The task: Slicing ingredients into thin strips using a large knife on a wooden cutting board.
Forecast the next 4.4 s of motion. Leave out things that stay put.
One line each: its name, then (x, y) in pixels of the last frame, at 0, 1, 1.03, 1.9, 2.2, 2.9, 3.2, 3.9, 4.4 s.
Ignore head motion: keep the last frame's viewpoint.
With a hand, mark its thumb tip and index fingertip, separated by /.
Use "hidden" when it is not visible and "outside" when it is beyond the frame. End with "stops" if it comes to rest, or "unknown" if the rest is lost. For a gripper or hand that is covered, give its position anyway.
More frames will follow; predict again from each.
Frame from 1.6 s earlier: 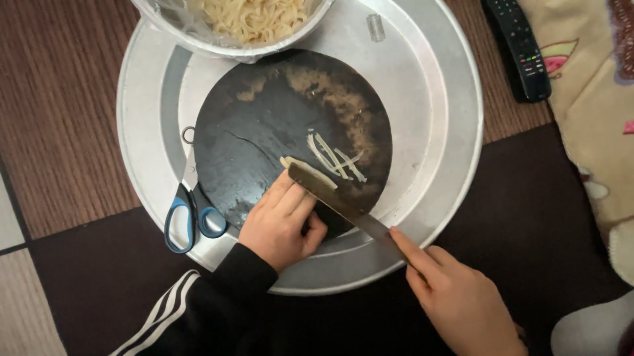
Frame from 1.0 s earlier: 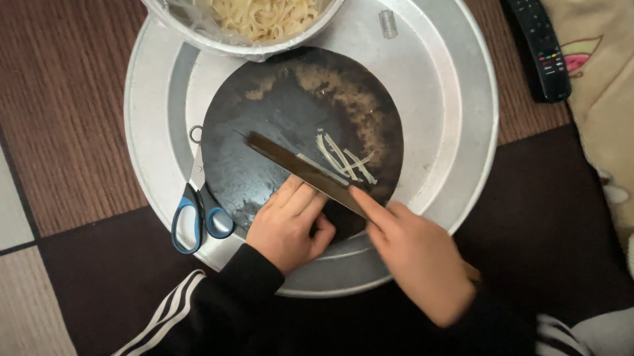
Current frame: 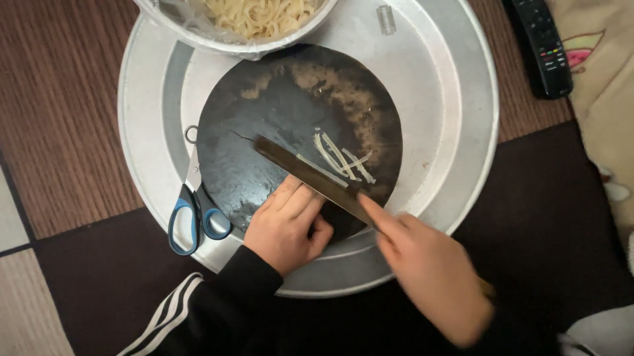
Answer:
large knife with wooden handle: (338, 194) (321, 187) (312, 182) (316, 183) (366, 208) (380, 224) (380, 228) (368, 222) (371, 226)
pale folded ingredient piece: (322, 171) hidden hidden hidden (305, 179) (304, 173) (310, 177) stops
right hand: (385, 241)/(366, 197) (364, 227)/(351, 184) (361, 226)/(347, 182) (358, 222)/(343, 179) (409, 255)/(391, 211) (426, 276)/(411, 233) (420, 276)/(400, 245) (411, 274)/(396, 229) (422, 280)/(406, 236)

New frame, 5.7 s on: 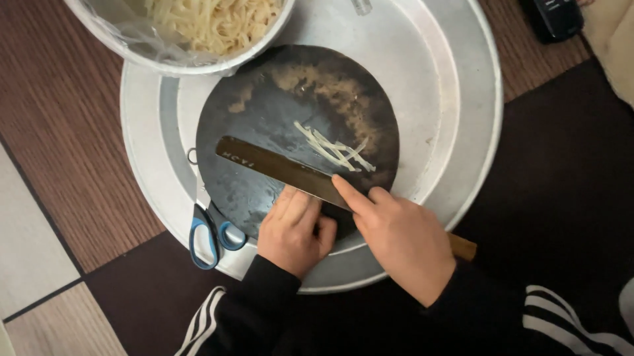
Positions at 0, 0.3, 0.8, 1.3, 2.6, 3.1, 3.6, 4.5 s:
large knife with wooden handle: (311, 183) (375, 211) (337, 192) (307, 176) (384, 214) (299, 177) (315, 184) (324, 192)
right hand: (362, 220)/(342, 178) (421, 255)/(404, 210) (382, 231)/(363, 187) (355, 213)/(339, 173) (442, 261)/(420, 217) (348, 212)/(329, 172) (362, 222)/(344, 179) (372, 233)/(357, 187)

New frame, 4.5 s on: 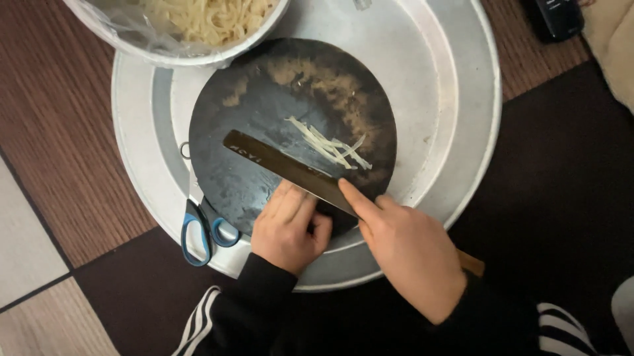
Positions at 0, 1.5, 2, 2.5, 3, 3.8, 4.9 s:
large knife with wooden handle: (317, 185) (368, 211) (354, 201) (386, 211) (391, 226) (315, 191) (372, 215)
pale folded ingredient piece: hidden (323, 176) (322, 175) (315, 184) (317, 179) (308, 172) (322, 176)
right hand: (365, 227)/(350, 180) (418, 260)/(397, 211) (402, 249)/(383, 201) (438, 263)/(418, 224) (449, 276)/(427, 233) (365, 228)/(345, 184) (427, 264)/(407, 216)

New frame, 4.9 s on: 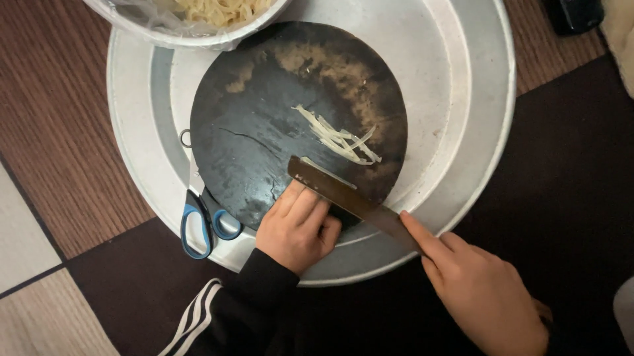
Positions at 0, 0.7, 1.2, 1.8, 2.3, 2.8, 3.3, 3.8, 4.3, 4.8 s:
large knife with wooden handle: (375, 214) (369, 209) (365, 206) (371, 200) (389, 222) (327, 191) (318, 185) (352, 200) (387, 215) (346, 195)
right hand: (431, 264)/(411, 215) (422, 262)/(403, 210) (418, 261)/(397, 209) (418, 250)/(400, 205) (450, 276)/(428, 229) (378, 243)/(359, 192) (373, 230)/(353, 181) (405, 246)/(383, 200) (446, 268)/(420, 218) (399, 244)/(378, 197)

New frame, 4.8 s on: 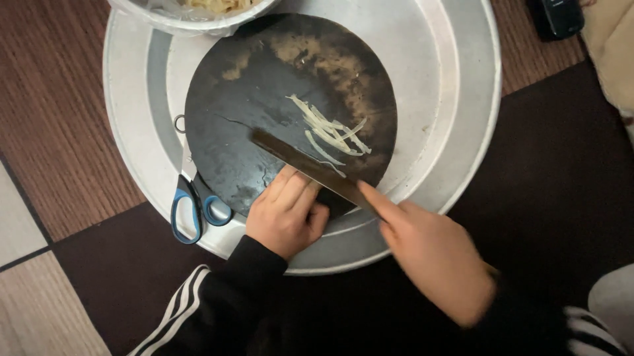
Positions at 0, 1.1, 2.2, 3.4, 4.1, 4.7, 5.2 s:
large knife with wooden handle: (337, 184) (358, 142) (541, 172) (470, 186) outside (481, 116) (423, 143)
pale folded ingredient piece: (322, 166) (298, 169) (297, 179) stops
small bunch of thin pale strips: (330, 130) (325, 130) (339, 130) (334, 125) outside hidden hidden
left hand: (313, 201)/(325, 167) (309, 200)/(319, 177) (340, 188)/(324, 156) (352, 178)/(335, 141) (237, 22)/outside (293, 140)/(288, 112) (293, 137)/(281, 101)
right hand: (387, 232)/(368, 186) (386, 201)/(383, 172) (588, 215)/(578, 231) (501, 214)/(503, 230) (495, 38)/outside (513, 144)/(503, 163) (453, 166)/(451, 184)

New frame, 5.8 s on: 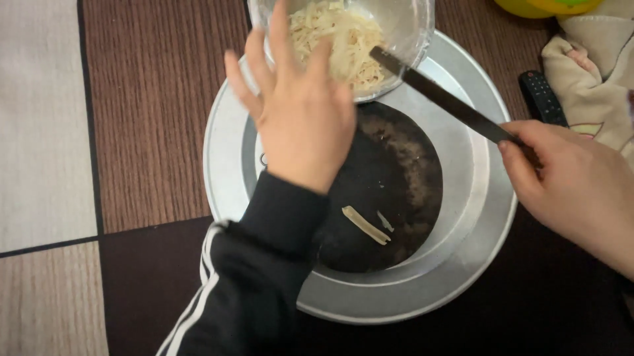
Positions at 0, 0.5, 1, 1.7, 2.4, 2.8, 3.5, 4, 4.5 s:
large knife with wooden handle: (470, 116) (480, 146) (477, 202) (464, 226) (410, 206) (455, 201) (448, 206) (442, 211) (437, 211)
heap of pale shredded strips: (342, 42) (342, 42) (342, 42) (342, 42) (342, 42) (346, 56) (326, 52) (338, 42) (311, 42)
left hand: (327, 87)/(324, 41) (374, 196)/(372, 192) (377, 198)/(372, 202) (336, 50)/(340, 24) (365, 249)/(375, 225) (355, 89)/(346, 30) (341, 29)/outside outside (331, 85)/(347, 21)
right hand: (513, 148)/(507, 137) (509, 198)/(505, 185) (502, 247)/(495, 232) (496, 268)/(488, 252) (445, 253)/(432, 216) (477, 256)/(476, 225) (474, 265)/(475, 231) (468, 265)/(468, 232) (463, 267)/(461, 233)

